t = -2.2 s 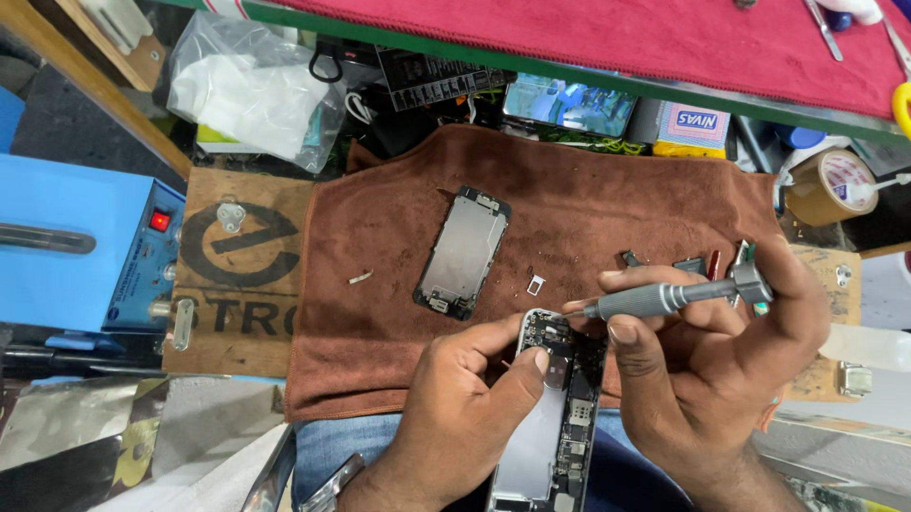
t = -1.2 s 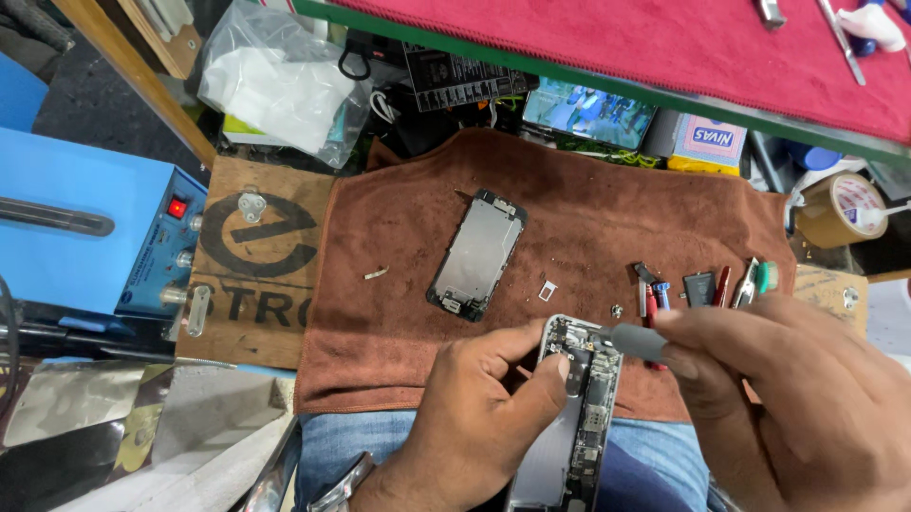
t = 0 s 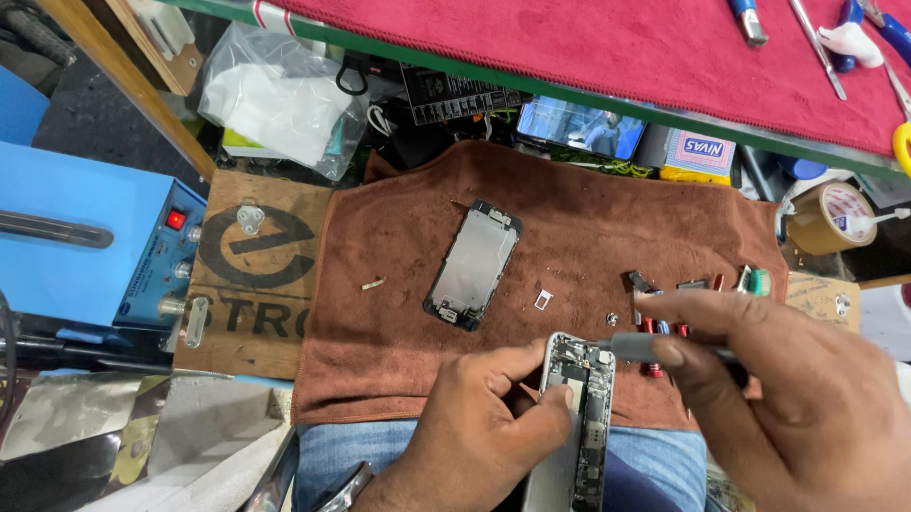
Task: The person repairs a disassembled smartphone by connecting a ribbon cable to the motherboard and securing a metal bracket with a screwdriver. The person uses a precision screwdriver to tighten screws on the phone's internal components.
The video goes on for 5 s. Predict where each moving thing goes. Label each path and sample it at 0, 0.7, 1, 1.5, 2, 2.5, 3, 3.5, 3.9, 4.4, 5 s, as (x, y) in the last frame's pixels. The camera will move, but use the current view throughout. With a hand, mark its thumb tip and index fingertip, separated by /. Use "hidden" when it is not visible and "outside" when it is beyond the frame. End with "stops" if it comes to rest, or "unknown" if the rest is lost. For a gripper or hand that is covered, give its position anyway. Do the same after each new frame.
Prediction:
opened smartphone body with motherboard: (571, 434) (567, 437) (566, 434) (575, 432) (565, 439) (523, 398) (514, 389) (561, 413) (554, 415) (557, 427) (555, 433)
gray precision screwdriver: (669, 350) (671, 346) (674, 345) (684, 339) (649, 343) (750, 239) (662, 276) (627, 279) stops
small metal bracket: (612, 319) (612, 319) (612, 319) (612, 319) (612, 319) (612, 319) (625, 325) (644, 333) (663, 343) (554, 344) (552, 346)
left hand: (568, 399)/(589, 376) (562, 398)/(586, 387) (562, 393)/(583, 388) (565, 397)/(593, 374) (556, 396)/(584, 371) (500, 333)/(517, 302) (495, 325)/(520, 309) (546, 356)/(578, 346) (538, 346)/(577, 354) (552, 359)/(581, 335) (553, 368)/(577, 370)
right hand: (655, 349)/(655, 291) (661, 346)/(658, 294) (657, 356)/(649, 276) (635, 359)/(675, 298) (588, 370)/(659, 335) (694, 240)/(791, 186) (631, 291)/(639, 278) (616, 331)/(620, 321) (685, 356)/(675, 330) (577, 355)/(569, 328) (572, 363)/(580, 326)

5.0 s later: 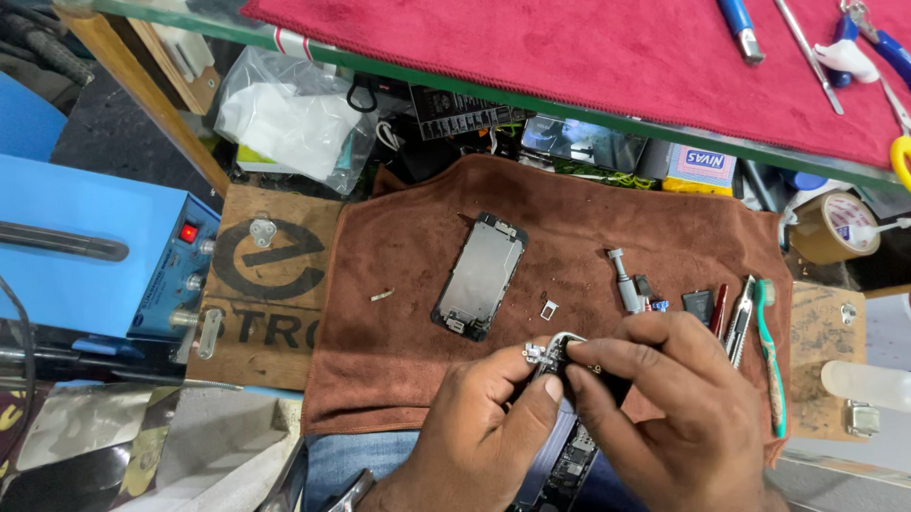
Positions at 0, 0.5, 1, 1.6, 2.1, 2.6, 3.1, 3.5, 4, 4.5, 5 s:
opened smartphone body with motherboard: (562, 445) (563, 445) (560, 421) stops
small metal bracket: (558, 358) (555, 355) (643, 323) (632, 340) (642, 349) (619, 353) (629, 357) (638, 352) (611, 348) (591, 351) (545, 336)
left hand: (559, 380)/(583, 382) (557, 380)/(569, 389) (552, 372)/(578, 358) (535, 364)/(569, 360) (540, 364)/(573, 366) (539, 363)/(573, 368) (536, 362)/(572, 365) (536, 361)/(570, 359) (536, 359)/(571, 357) (542, 361)/(573, 357) (539, 358)/(573, 349)
right hand: (578, 375)/(586, 339) (566, 368)/(566, 321) (651, 343)/(647, 299) (657, 353)/(645, 326) (661, 364)/(645, 328) (642, 376)/(637, 333) (635, 375)/(644, 344) (652, 371)/(660, 354) (627, 370)/(624, 336) (604, 367)/(600, 349) (564, 344)/(563, 334)

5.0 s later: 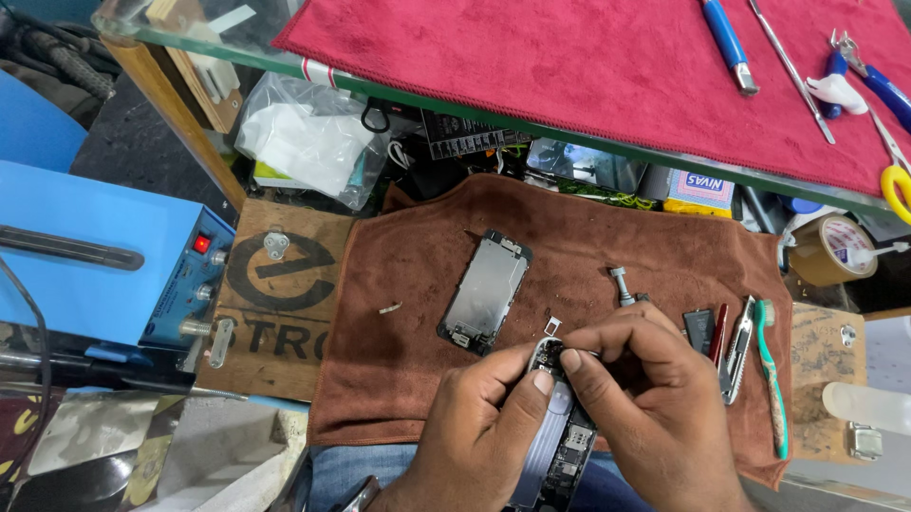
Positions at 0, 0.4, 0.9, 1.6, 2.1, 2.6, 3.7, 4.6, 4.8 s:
opened smartphone body with motherboard: (559, 434) (558, 432) (557, 436) (566, 437) (570, 441) (570, 444) (565, 454) (490, 399) (450, 353)
small metal bracket: (552, 351) (548, 352) (549, 356) (550, 358) (556, 368) (555, 373) hidden hidden hidden
left hand: (546, 372)/(579, 364) (549, 369)/(578, 372) (549, 374)/(579, 374) (555, 384)/(577, 380) (557, 391)/(575, 386) (565, 395)/(584, 360) (547, 389)/(550, 415) (445, 314)/(468, 315) (397, 296)/(422, 292)
right hand: (570, 359)/(569, 349) (565, 363)/(567, 347) (568, 376)/(572, 348) (563, 364)/(564, 350) (583, 366)/(572, 350) (574, 374)/(579, 361) (594, 401)/(567, 372) (639, 346)/(626, 308) (693, 323)/(688, 311)

